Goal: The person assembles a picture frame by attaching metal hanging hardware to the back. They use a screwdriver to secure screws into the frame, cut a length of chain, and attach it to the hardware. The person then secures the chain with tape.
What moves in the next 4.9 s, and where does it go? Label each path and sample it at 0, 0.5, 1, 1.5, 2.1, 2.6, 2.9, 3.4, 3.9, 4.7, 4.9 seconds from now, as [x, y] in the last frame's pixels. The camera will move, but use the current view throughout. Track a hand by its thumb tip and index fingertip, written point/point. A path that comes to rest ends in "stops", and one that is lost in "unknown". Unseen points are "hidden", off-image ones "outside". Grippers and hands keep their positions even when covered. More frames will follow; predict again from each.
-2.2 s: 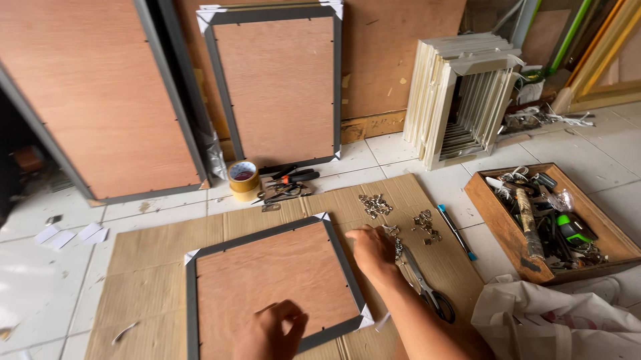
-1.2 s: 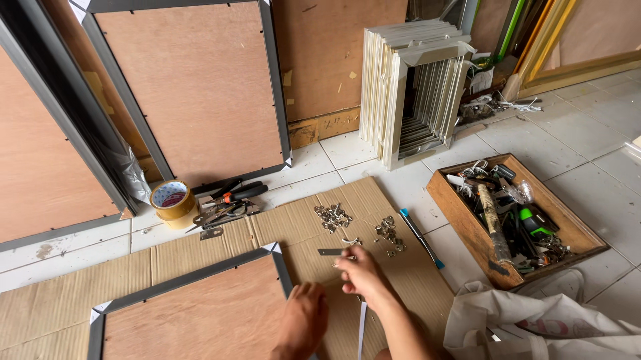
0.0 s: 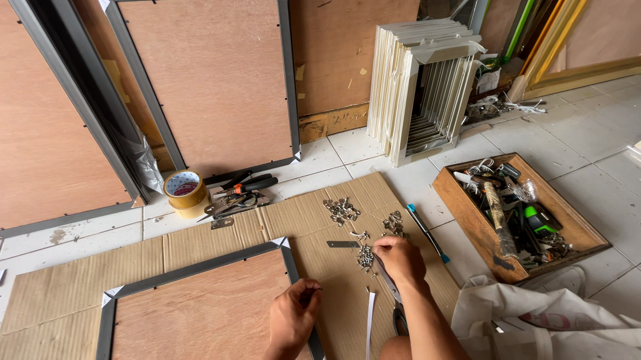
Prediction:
small metal ring hanger: hidden hidden hidden [305, 333] outside outside outside outside outside outside outside
left hand: [318, 293]/[320, 293] [313, 291]/[319, 289] [300, 325]/[303, 326] [302, 336]/[304, 336] outside outside outside outside outside outside outside
right hand: [378, 248]/[374, 248] [372, 250]/[368, 252] [329, 296]/[322, 290] [312, 334]/[308, 329] outside outside outside outside outside outside outside

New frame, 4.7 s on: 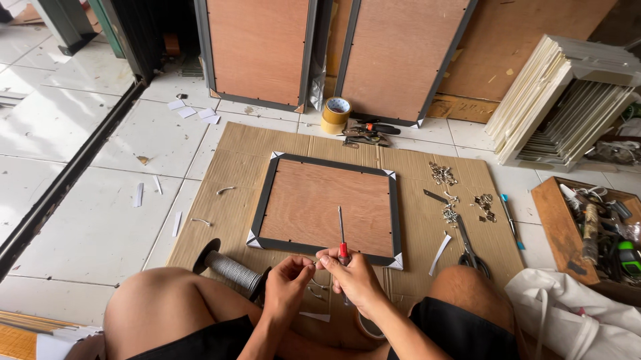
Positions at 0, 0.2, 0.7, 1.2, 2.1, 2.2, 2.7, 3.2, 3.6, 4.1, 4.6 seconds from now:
screwdriver with red and clear handle: [344, 250] [343, 249] [340, 248] [343, 246] [440, 221] [440, 220] [433, 220] [431, 221] [424, 217] [421, 220] [425, 215]
small metal ring hanger: [314, 263] [315, 258] [317, 257] [322, 259] [396, 235] [395, 235] [400, 231] [400, 234] hidden hidden hidden
left hand: [313, 265]/[313, 269] [313, 260]/[313, 262] [317, 259]/[316, 261] [322, 261]/[322, 263] [392, 239]/[396, 234] [390, 236]/[393, 229] [395, 233]/[399, 231] [395, 232]/[401, 232] [387, 234]/[395, 233] [387, 234]/[392, 234] [393, 233]/[396, 232]
right hand: [322, 258]/[318, 257] [324, 259]/[317, 257] [322, 257]/[321, 257] [323, 259]/[323, 258] [461, 227]/[450, 222] [461, 226]/[451, 221] [451, 226]/[441, 217] [452, 225]/[440, 220] [439, 221]/[430, 218] [426, 223]/[424, 219] [432, 212]/[432, 218]

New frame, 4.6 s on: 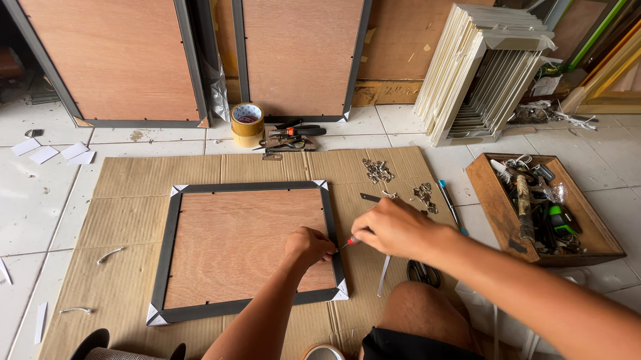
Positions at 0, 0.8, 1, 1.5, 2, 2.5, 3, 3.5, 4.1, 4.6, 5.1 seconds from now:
right hand: [359, 235]/[360, 241] [366, 240]/[352, 242] [355, 236]/[368, 235] [349, 233]/[367, 216] [381, 238]/[348, 224] [371, 239]/[349, 246] [376, 246]/[355, 248] [366, 236]/[353, 235] [350, 237]/[369, 230] [369, 246]/[351, 223] [385, 241]/[346, 235]

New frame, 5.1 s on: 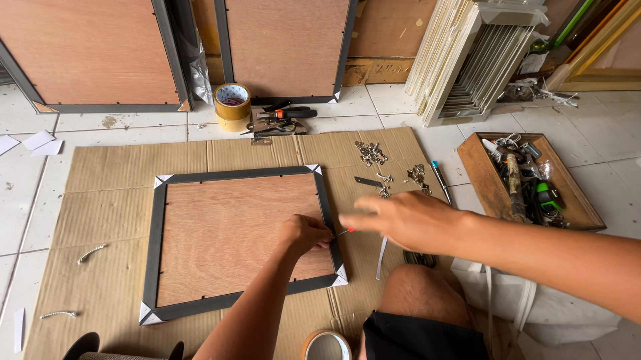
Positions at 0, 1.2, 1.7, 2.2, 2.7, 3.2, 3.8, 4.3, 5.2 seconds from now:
screwdriver with red and clear handle: [352, 229] [360, 230] [364, 236] [362, 232] [358, 230] [359, 241] [357, 246] [358, 245] [359, 238]
left hand: [328, 239]/[331, 236] [330, 242]/[331, 236] [330, 240]/[330, 234] [326, 241]/[329, 236] [326, 250]/[324, 244] [326, 246]/[330, 239] [328, 248]/[332, 239] stops
right hand: [386, 226]/[346, 221] [375, 225]/[384, 206] [388, 251]/[378, 217] [387, 238]/[366, 212] [381, 238]/[364, 201] [405, 256]/[368, 239] [391, 263]/[367, 245] [391, 261]/[365, 244] [368, 245]/[374, 217]

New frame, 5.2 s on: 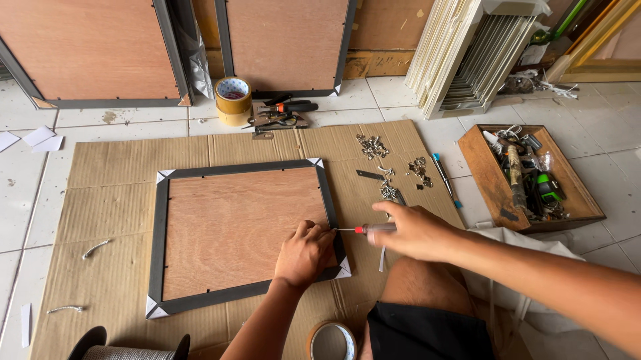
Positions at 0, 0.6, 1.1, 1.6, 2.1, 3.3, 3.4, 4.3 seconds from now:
right hand: [370, 237]/[375, 208] [392, 229]/[364, 227] [388, 245]/[353, 209] [371, 225]/[377, 202] [372, 226]/[369, 218] [365, 227]/[377, 210] [386, 237]/[365, 223] [374, 223]/[366, 214]

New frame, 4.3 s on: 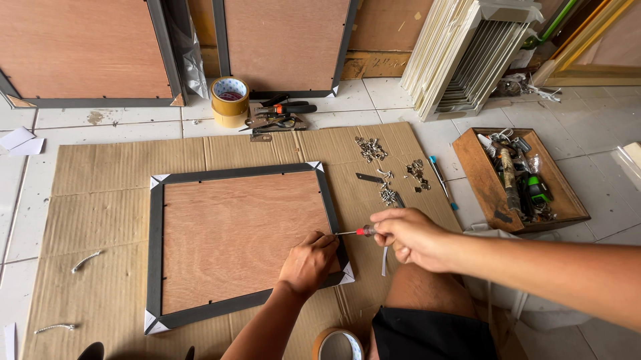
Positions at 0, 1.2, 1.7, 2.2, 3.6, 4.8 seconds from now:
screwdriver with red and clear handle: [362, 232] [364, 234] [442, 180] [394, 181] [400, 178] [401, 172]
left hand: [326, 251]/[336, 243] [330, 249]/[334, 247] [330, 250]/[331, 239] [353, 202]/[353, 206] [378, 191]/[377, 191] [363, 165]/[360, 166]
right hand: [379, 229]/[370, 220] [381, 232]/[376, 225] [416, 176]/[412, 178] [390, 185]/[391, 192] [398, 187]/[397, 183] [400, 175]/[397, 176]

